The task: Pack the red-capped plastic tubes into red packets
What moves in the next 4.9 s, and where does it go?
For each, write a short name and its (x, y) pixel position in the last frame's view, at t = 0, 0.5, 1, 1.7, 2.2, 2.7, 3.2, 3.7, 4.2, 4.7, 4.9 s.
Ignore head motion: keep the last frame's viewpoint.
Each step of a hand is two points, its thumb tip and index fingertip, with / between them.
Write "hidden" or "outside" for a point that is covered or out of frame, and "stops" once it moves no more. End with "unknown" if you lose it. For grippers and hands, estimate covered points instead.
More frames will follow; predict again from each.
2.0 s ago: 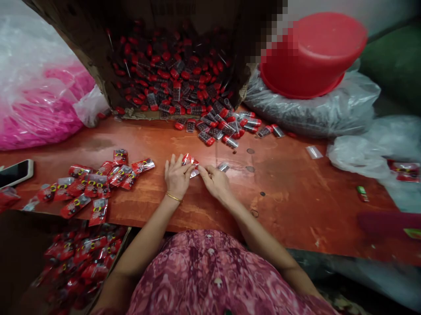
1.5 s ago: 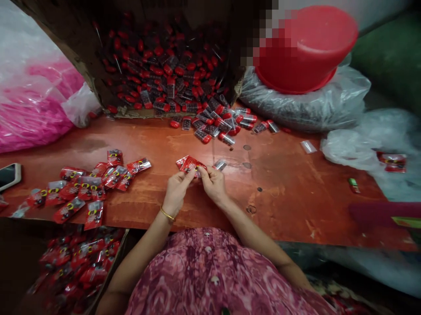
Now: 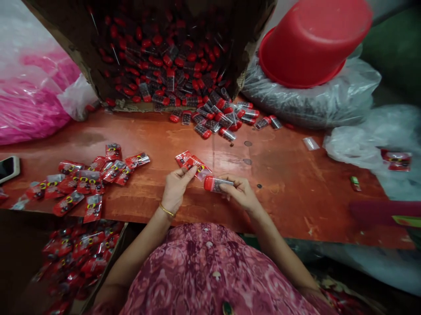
red printed packet: (198, 169) (198, 171) (197, 171) (198, 173) (197, 168) (194, 165) (188, 165) (194, 164) (188, 165) (191, 166) (191, 167)
red-capped plastic tube: (218, 185) (216, 184) (215, 185) (213, 184) (211, 179) (208, 176) (205, 176) (205, 175) (195, 173) hidden hidden
left hand: (199, 167)/(198, 168) (198, 168)/(198, 171) (197, 167)/(197, 170) (199, 169)/(198, 170) (205, 172)/(200, 169) (198, 168)/(201, 172) (200, 167)/(202, 168) (202, 168)/(206, 169) (196, 165)/(201, 171) (199, 168)/(204, 177) (197, 169)/(203, 177)
right hand: (217, 185)/(214, 184) (215, 185)/(213, 183) (215, 187)/(212, 186) (214, 186)/(211, 185) (211, 181)/(207, 179) (209, 177)/(206, 175) (203, 178)/(200, 176) (205, 178)/(201, 178) (203, 180)/(200, 179) (200, 176)/(202, 180) (196, 175)/(204, 181)

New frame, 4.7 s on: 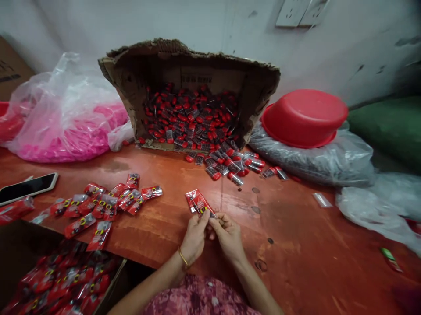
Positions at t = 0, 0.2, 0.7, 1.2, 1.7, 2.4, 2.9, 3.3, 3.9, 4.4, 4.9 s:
red printed packet: (202, 206) (202, 207) (177, 202) (155, 198) stops
red printed packet: hidden hidden (197, 199) (197, 199) (197, 199) (194, 210) (195, 209) (193, 206) (193, 210) (193, 205) (192, 195)
bunch of red-capped plastic tubes: (226, 164) (226, 164) (223, 160) (224, 169) (228, 179) (246, 197) (251, 195) (243, 189) stops
left hand: (210, 209)/(213, 219) (209, 210)/(212, 219) (144, 193)/(159, 183) (200, 167)/(192, 157) (207, 184)/(208, 176) (196, 207)/(189, 196) (193, 205)/(190, 201) (193, 202)/(190, 197) (188, 201)/(188, 196) (189, 195)/(188, 188) (193, 193)/(193, 187)
right hand: (210, 218)/(211, 222) (206, 215)/(213, 224) (222, 158)/(229, 152) (213, 156)/(220, 145) (223, 177)/(224, 160) (220, 211)/(219, 198) (220, 213)/(221, 201) (330, 286)/(341, 280) (293, 250)/(292, 231) (250, 172)/(242, 167) (230, 144)/(233, 139)

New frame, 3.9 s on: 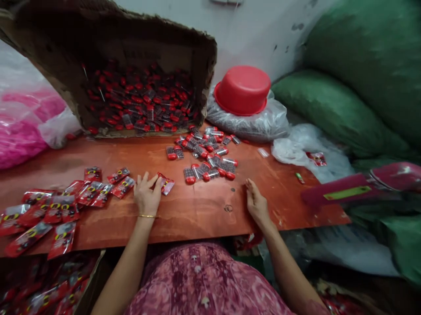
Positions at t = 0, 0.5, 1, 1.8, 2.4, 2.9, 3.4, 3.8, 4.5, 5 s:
red printed packet: (165, 184) (162, 176) (160, 169) (169, 172) (173, 170) (170, 164) (178, 163) (179, 166) (177, 168) (164, 164)
red-capped plastic tube: hidden hidden hidden (209, 169) (209, 169) (205, 171) (202, 173) (201, 178) (191, 178) (179, 173)
left hand: (160, 178)/(159, 175) (158, 170)/(157, 166) (162, 169)/(162, 165) (172, 174)/(174, 178) (176, 172)/(177, 176) (172, 166)/(172, 172) (179, 164)/(179, 172) (180, 167)/(181, 175) (187, 175)/(185, 175) (176, 169)/(177, 170)
right hand: (248, 191)/(246, 179) (210, 141)/(204, 139) (190, 121)/(192, 116) (177, 174)/(177, 185) (182, 173)/(184, 185) (202, 170)/(206, 163) (207, 174)/(204, 170) (204, 179)/(201, 177) (197, 178)/(193, 177) (186, 176)/(184, 178)

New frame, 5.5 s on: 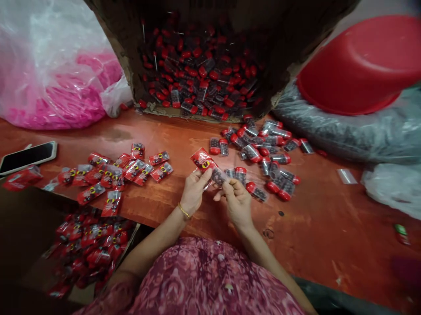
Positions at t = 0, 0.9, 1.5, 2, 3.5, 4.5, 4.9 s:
red printed packet: (198, 174) (198, 174) (198, 174) hidden (206, 167) (217, 158) (218, 161)
left hand: (216, 171)/(218, 175) (223, 168)/(223, 168) (218, 169)/(222, 173) (211, 169)/(218, 175) (206, 168)/(205, 164) (206, 165)/(204, 162) (215, 168)/(215, 166)
right hand: (224, 181)/(222, 183) (225, 183)/(223, 185) (219, 179)/(220, 182) (213, 181)/(215, 184) (228, 176)/(226, 174) (228, 159)/(225, 168) (226, 162)/(221, 169)

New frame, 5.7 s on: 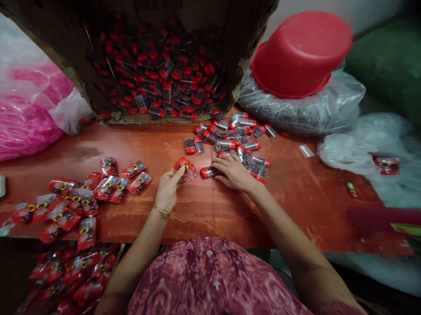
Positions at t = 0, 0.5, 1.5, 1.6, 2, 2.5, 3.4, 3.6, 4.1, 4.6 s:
red printed packet: (185, 169) (187, 168) (197, 177) (197, 178) (195, 172) (187, 168) (120, 167) stops
red-capped plastic tube: (210, 172) (221, 173) (211, 189) (211, 189) (208, 185) (198, 179) hidden hidden hidden hidden
red printed packet: (177, 168) (177, 168) (177, 168) (177, 168) (177, 168) (177, 168) (187, 169) (187, 168) (190, 165) (193, 172)
red-capped plastic tube: (238, 180) (238, 180) (238, 180) (238, 180) (238, 180) (238, 180) (223, 172) (220, 175) (225, 176) (225, 176)
left hand: (189, 165)/(187, 172) (189, 166)/(189, 173) (199, 174)/(198, 179) (201, 175)/(199, 177) (207, 178)/(202, 177) (198, 173)/(198, 175) (190, 172)/(187, 167) (188, 170)/(188, 168) (192, 170)/(189, 163) (196, 172)/(194, 173)
right hand: (215, 173)/(209, 166) (228, 175)/(220, 171) (219, 187)/(209, 190) (219, 186)/(210, 189) (217, 184)/(210, 182) (206, 183)/(204, 181) (223, 178)/(225, 169) (219, 177)/(220, 169) (196, 168)/(193, 169) (198, 172)/(194, 180)

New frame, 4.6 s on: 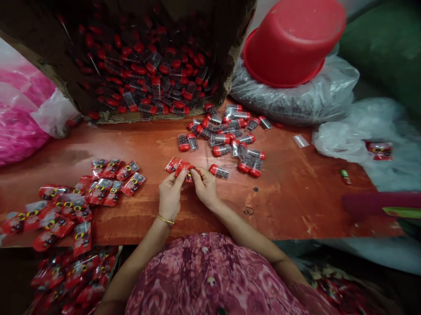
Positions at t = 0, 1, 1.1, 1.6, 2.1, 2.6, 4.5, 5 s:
red printed packet: (186, 171) (193, 173) (192, 174) (189, 177) (193, 175) (195, 170) (147, 168) (115, 172)
red-capped plastic tube: (220, 171) (216, 185) (214, 185) (208, 192) (208, 190) (209, 185) hidden hidden
red-capped plastic tube: hidden (246, 164) (246, 164) (246, 164) (246, 164) (246, 164) (246, 164) (212, 170)
left hand: (189, 170)/(188, 171) (192, 168)/(193, 172) (192, 168)/(192, 173) (187, 164)/(190, 172) (187, 168)/(190, 171) (198, 174)/(193, 169) (147, 163)/(161, 164) (186, 169)/(183, 164)
right hand: (192, 170)/(189, 178) (215, 187)/(216, 185) (213, 187)/(215, 186) (208, 193)/(210, 191) (209, 191)/(210, 190) (210, 185)/(211, 185) (215, 167)/(218, 164) (207, 175)/(213, 166)

